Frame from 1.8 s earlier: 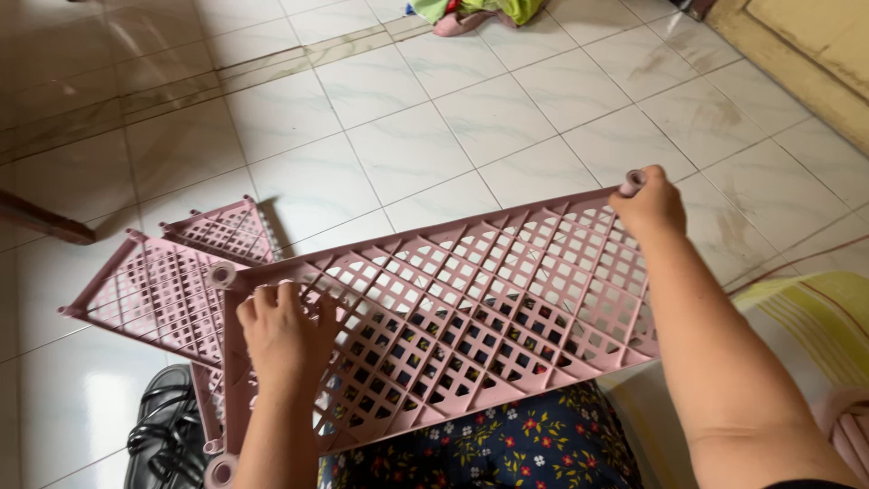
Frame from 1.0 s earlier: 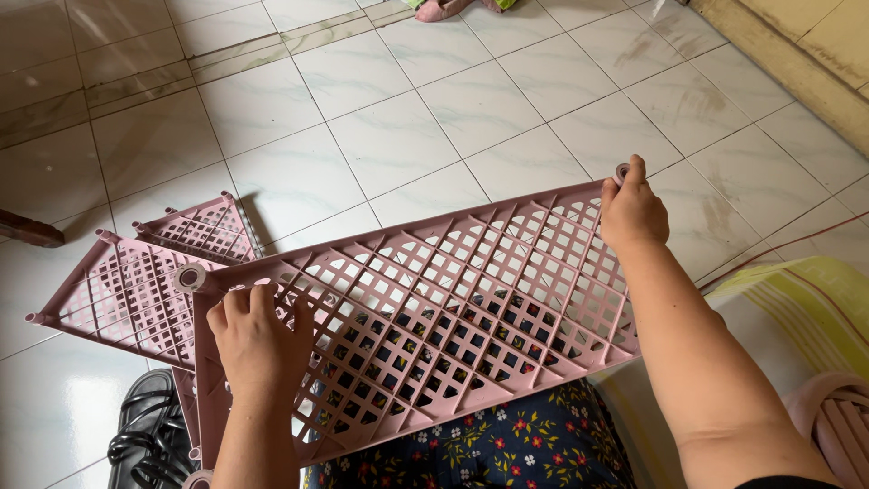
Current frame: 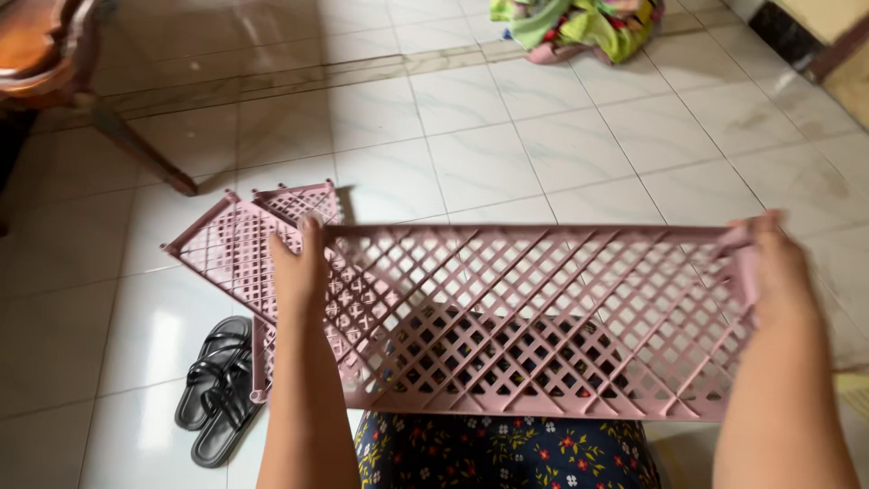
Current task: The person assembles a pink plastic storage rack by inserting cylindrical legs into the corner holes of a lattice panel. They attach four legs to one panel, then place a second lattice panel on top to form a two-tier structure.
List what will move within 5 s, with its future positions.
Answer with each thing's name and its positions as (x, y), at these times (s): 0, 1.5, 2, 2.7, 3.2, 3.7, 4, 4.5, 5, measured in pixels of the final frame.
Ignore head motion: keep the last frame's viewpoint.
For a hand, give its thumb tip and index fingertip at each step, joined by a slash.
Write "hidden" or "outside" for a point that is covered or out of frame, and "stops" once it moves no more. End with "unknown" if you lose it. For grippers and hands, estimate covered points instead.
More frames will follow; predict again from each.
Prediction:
pink lattice shelf panel: (532, 321) (553, 294) (585, 331) (527, 385) (509, 356) (484, 368) (481, 361) (481, 350) (538, 369)
left hand: (313, 217)/(270, 229) (317, 208)/(319, 198) (352, 209)/(339, 231) (249, 436)/(208, 345) (437, 368)/(389, 306) (340, 298)/(303, 268) (296, 276)/(290, 300) (156, 267)/(187, 232) (505, 339)/(508, 297)
right hand: (763, 212)/(733, 232) (814, 224)/(792, 248) (672, 232)/(669, 211) (758, 380)/(788, 315) (662, 377)/(704, 336) (643, 305)/(671, 276) (708, 291)/(705, 302) outside (584, 337)/(579, 295)

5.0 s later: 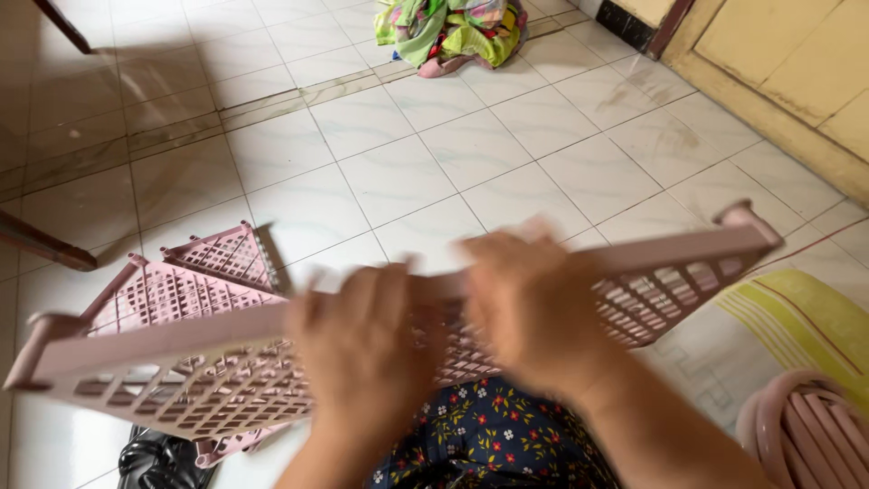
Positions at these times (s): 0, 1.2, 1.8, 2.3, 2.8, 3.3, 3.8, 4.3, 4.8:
pink lattice shelf panel: (448, 326) (445, 286) (436, 288) (422, 290) (420, 293) (440, 291) (435, 281) (440, 283) (458, 286)
left hand: (413, 307)/(405, 268) (214, 379)/(210, 382) (257, 376)/(208, 355) (266, 384)/(225, 377) (331, 343)/(278, 312) (314, 257)/(271, 252) (178, 255)/(195, 282) (163, 268)/(193, 277) (112, 319)/(163, 315)
right hand: (481, 288)/(472, 254) (640, 268)/(648, 268) (509, 318)/(519, 291) (394, 279)/(402, 269) (576, 222)/(592, 236) (589, 218)/(601, 237) (620, 200)/(626, 214) (637, 200)/(637, 211) (663, 254)/(663, 266)

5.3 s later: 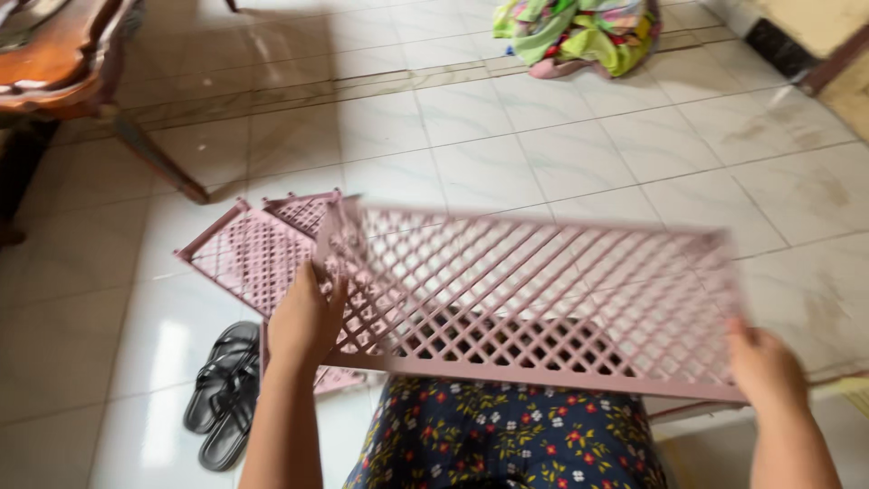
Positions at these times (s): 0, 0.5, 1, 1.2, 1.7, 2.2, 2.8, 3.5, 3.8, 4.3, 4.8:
pink lattice shelf panel: (530, 299) (545, 211) (531, 228) (534, 213) (538, 205) (539, 190) (783, 162) (783, 162) (783, 162) (783, 162) hidden
left hand: (343, 278)/(318, 279) (339, 199)/(330, 204) (399, 264)/(391, 254) (413, 259)/(406, 256) (435, 273)/(420, 272) (437, 269)/(411, 270) (504, 264)/(495, 246) (689, 242)/(715, 208) (833, 216)/outside outside outside
right hand: (735, 319)/(739, 339) (758, 264)/(746, 262) (657, 311)/(661, 301) (654, 300)/(659, 293) (639, 300)/(655, 285) (620, 299)/(627, 293) (586, 314)/(610, 296) (692, 248)/(734, 236) (818, 231)/outside outside outside

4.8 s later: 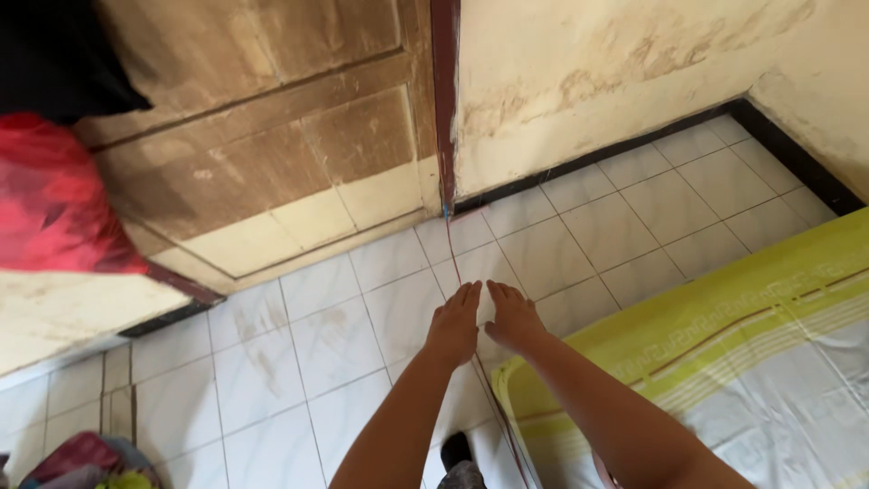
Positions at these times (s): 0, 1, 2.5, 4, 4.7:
pink cylindrical leg tube: (466, 216) (466, 216) (566, 306) outside outside
left hand: (472, 331)/(476, 283) (446, 275)/(427, 256) (542, 318)/(550, 310) outside outside
right hand: (490, 327)/(493, 281) (464, 277)/(477, 255) (560, 285)/(560, 284) outside outside

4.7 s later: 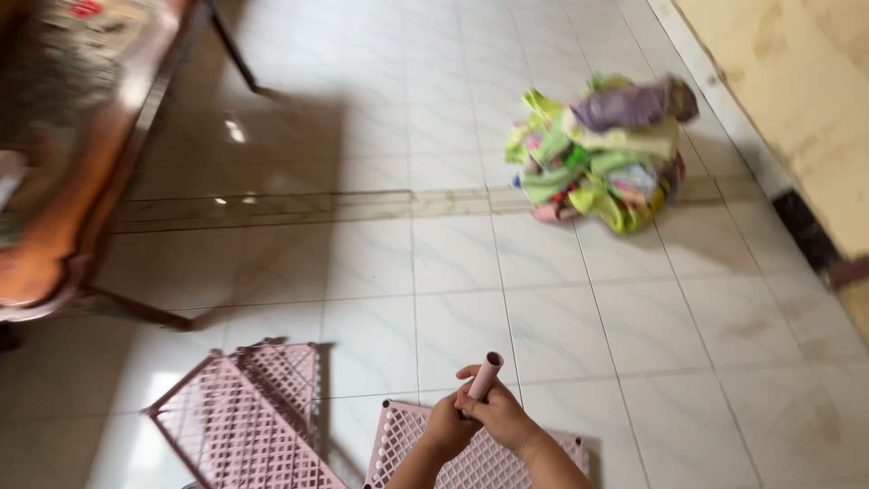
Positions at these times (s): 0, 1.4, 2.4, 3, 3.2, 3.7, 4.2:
pink lattice shelf panel: (478, 459) (478, 459) (468, 468) outside outside outside outside
pink cylindrical leg tube: (478, 387) outside outside outside outside outside outside
left hand: (485, 419)/(481, 406) outside outside outside outside outside outside
right hand: (459, 395)/(459, 381) outside outside outside outside outside outside

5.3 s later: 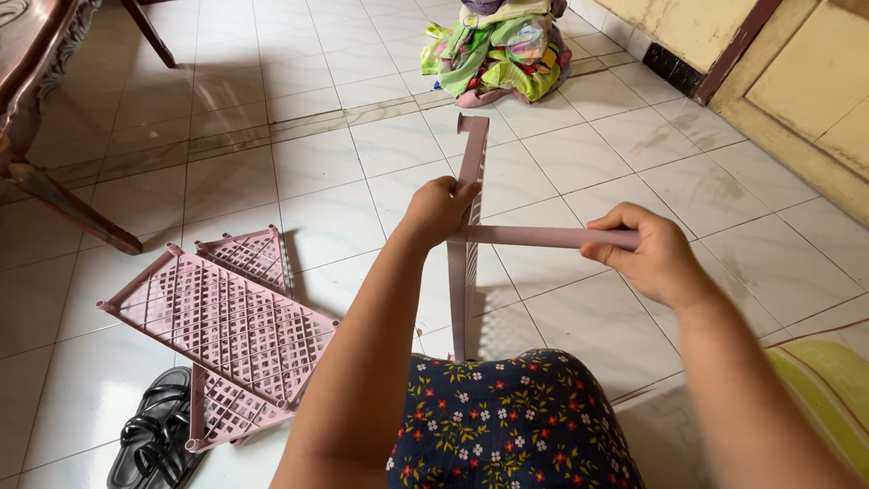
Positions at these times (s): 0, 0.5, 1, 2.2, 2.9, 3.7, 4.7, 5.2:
pink lattice shelf panel: (466, 244) (463, 241) (468, 235) (486, 238) (469, 239) stops
pink cylindrical leg tube: (550, 238) (545, 241) (550, 238) (581, 242) (546, 237) (547, 233) (537, 236) (550, 231)
left hand: (478, 184)/(464, 205) (479, 184)/(469, 208) (481, 182)/(474, 203) (512, 181)/(502, 196) (478, 181)/(474, 194) stops
right hand: (583, 245)/(591, 227) (549, 256)/(567, 236) (526, 250)/(557, 238) (550, 252)/(563, 229) (523, 247)/(550, 243) (519, 237)/(534, 240) (506, 259)/(536, 258) (518, 231)/(530, 230)

